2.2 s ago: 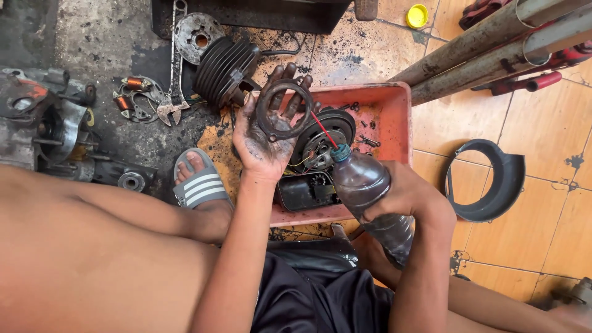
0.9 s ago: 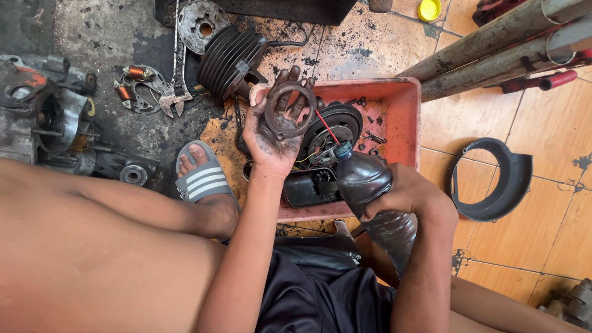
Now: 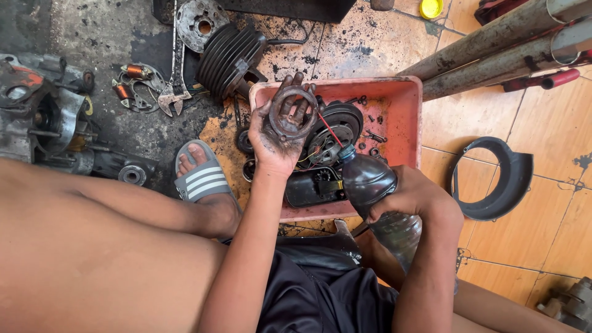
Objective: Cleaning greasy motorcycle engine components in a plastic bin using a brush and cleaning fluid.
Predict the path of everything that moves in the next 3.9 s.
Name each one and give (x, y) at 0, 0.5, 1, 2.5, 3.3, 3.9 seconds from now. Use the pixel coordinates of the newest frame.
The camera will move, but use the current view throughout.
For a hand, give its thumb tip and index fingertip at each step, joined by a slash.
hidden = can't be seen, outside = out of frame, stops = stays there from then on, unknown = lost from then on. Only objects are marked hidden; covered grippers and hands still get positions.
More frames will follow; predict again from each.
metal retaining ring with bolt tabs: (293, 113) (303, 117) (318, 126) (327, 133) (329, 137) (332, 140)
plastic bottle with red straw nozzle: (380, 200) (386, 202) (458, 195) (543, 198) stops
paintbrush with wooden handle: (333, 186) (333, 186) (333, 186) (357, 185) (402, 146) (418, 151)
left hand: (270, 102)/(289, 77) (278, 109)/(295, 101) (306, 102)/(320, 104) (317, 105)/(321, 105) (319, 107)/(322, 114) (329, 117)/(333, 121)
right hand: (363, 225)/(375, 194) (363, 226)/(374, 194) (427, 215)/(442, 182) (363, 192)/(372, 178) (414, 145)/(434, 143) (435, 150)/(451, 149)

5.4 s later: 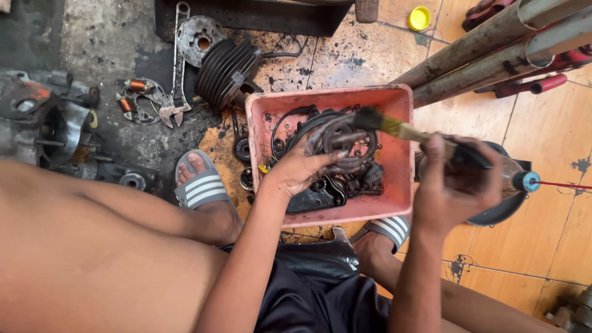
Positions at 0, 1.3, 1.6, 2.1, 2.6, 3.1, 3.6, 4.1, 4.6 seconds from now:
metal retaining ring with bolt tabs: (348, 143) (338, 125) (332, 130) (325, 150) (340, 154) (338, 145) (320, 116) (317, 108) (320, 105)
paintbrush with wooden handle: (418, 137) (361, 154) (360, 157) (360, 168) (390, 146) (405, 141) (376, 141) (360, 152) (368, 148)
left hand: (344, 158)/(346, 129) (335, 156)/(318, 111) (333, 161)/(319, 111) (328, 169)/(312, 135) (324, 152)/(314, 115) (323, 142)/(310, 106) (310, 136)/(290, 118) (297, 119)/(292, 115) (302, 129)/(296, 124)
right hand: (437, 134)/(461, 140) (365, 161)/(370, 173) (378, 164)/(371, 187) (369, 169)/(374, 182) (398, 144)/(414, 150) (414, 139)/(433, 151) (379, 143)/(384, 155) (367, 151)/(382, 157) (376, 146)/(394, 148)

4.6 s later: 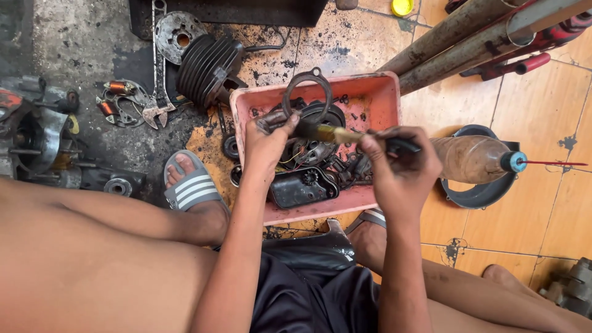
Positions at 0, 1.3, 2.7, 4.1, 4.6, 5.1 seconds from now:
metal retaining ring with bolt tabs: (307, 97) (325, 120) (327, 124) stops
paintbrush with wooden handle: (356, 138) (410, 133) (405, 129) (398, 131) (395, 130) (389, 133)
left hand: (290, 123)/(284, 117) (306, 135)/(291, 128) (307, 132)/(308, 128) (308, 131)/(308, 125) (309, 132)/(298, 126) (311, 132)/(311, 127)
right hand: (364, 135)/(382, 136) (424, 134)/(442, 142) (421, 124)/(441, 134) (400, 128)/(414, 145) (400, 130)/(416, 141) (395, 132)/(421, 140)

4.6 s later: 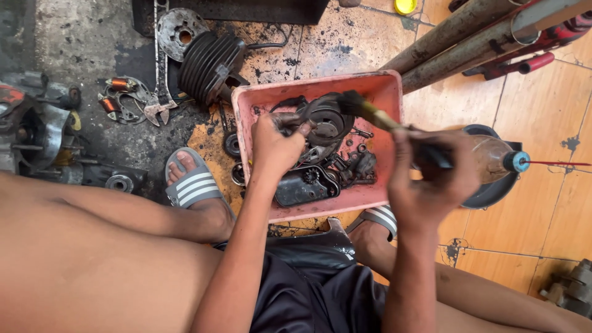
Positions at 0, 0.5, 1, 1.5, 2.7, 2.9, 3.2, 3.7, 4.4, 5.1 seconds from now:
metal retaining ring with bolt tabs: (328, 118) (330, 122) (336, 125) (335, 122) (328, 123) (329, 109) (326, 101) (336, 107) (344, 119) (336, 137)
paintbrush with wooden handle: (396, 128) (390, 131) (405, 124) (427, 128) (412, 140) (401, 146) (409, 147) (412, 157) (447, 147) (437, 167)
left hand: (309, 131)/(298, 124) (312, 130)/(312, 126) (317, 131)/(312, 127) (316, 128)/(305, 121) (319, 130)/(312, 132) (317, 130)/(282, 114) (317, 125)/(271, 112) (322, 128)/(292, 114) (327, 132)/(301, 116) (309, 156)/(320, 141)
right hand: (401, 128)/(418, 140) (397, 130)/(423, 138) (414, 121)/(436, 132) (447, 124)/(470, 138) (425, 131)/(449, 142) (412, 138)/(440, 146) (422, 139)/(449, 152) (426, 148)/(456, 159) (476, 140)/(506, 159) (470, 174)/(509, 178)

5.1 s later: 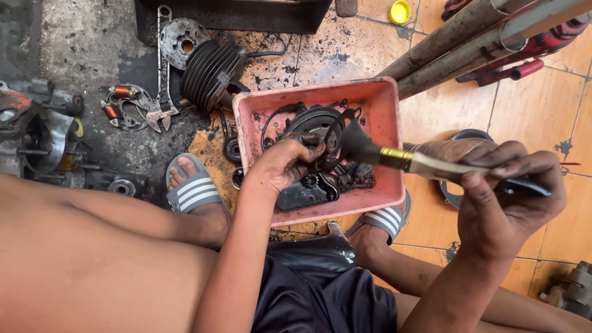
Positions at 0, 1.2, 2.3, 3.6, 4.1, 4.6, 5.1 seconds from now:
metal retaining ring with bolt tabs: (338, 141) (353, 179) (347, 176) (324, 90) (341, 113) (345, 121) (345, 128)
paintbrush with wooden handle: (437, 167) (450, 160) (434, 175) (406, 132) (423, 126) (440, 122) (434, 144)
left hand: (311, 159)/(321, 145) (333, 171)/(329, 155) (320, 163)/(327, 156) (324, 119)/(316, 118) (333, 141)/(308, 128) (329, 145)/(307, 133) (329, 143)/(310, 137)
right hand: (468, 174)/(506, 177) (467, 170)/(512, 174) (451, 187)/(482, 189) (426, 140)/(456, 148) (446, 134)/(475, 146) (459, 136)/(490, 147) (456, 150)/(484, 158)

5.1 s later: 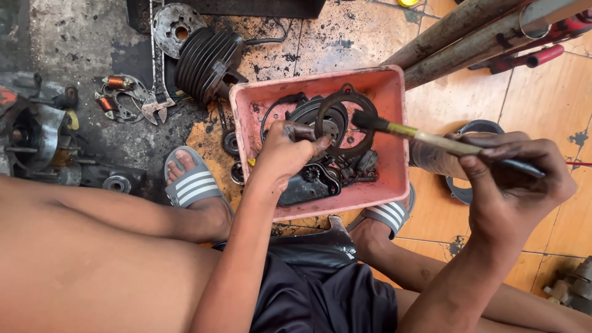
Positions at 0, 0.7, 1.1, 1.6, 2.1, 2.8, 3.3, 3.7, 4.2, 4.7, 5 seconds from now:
metal retaining ring with bolt tabs: (346, 123) (347, 128) (349, 128) (352, 140) (347, 145) (354, 144) (342, 140) (334, 133) (332, 136) hidden hidden
paintbrush with wooden handle: (440, 142) (440, 154) (445, 138) (443, 151) (459, 143) (463, 143) (461, 144) (424, 136) (452, 134) (452, 142) (452, 145)
left hand: (328, 139)/(309, 132) (328, 142)/(307, 134) (331, 144)/(318, 141) (333, 152)/(323, 152) (316, 159)/(307, 156) (328, 162)/(326, 153) (312, 155)/(327, 134) (307, 144)/(307, 130) (301, 143)/(300, 137) (301, 179)/(300, 174) (309, 166)/(309, 165)
right hand: (464, 150)/(494, 158) (459, 161)/(492, 166) (469, 147)/(502, 160) (461, 157)/(494, 163) (469, 129)/(505, 147) (483, 122)/(512, 140) (501, 133)/(528, 142) (453, 122)/(474, 131) (488, 123)/(509, 137) (467, 125)/(493, 142) (462, 131)/(489, 145)

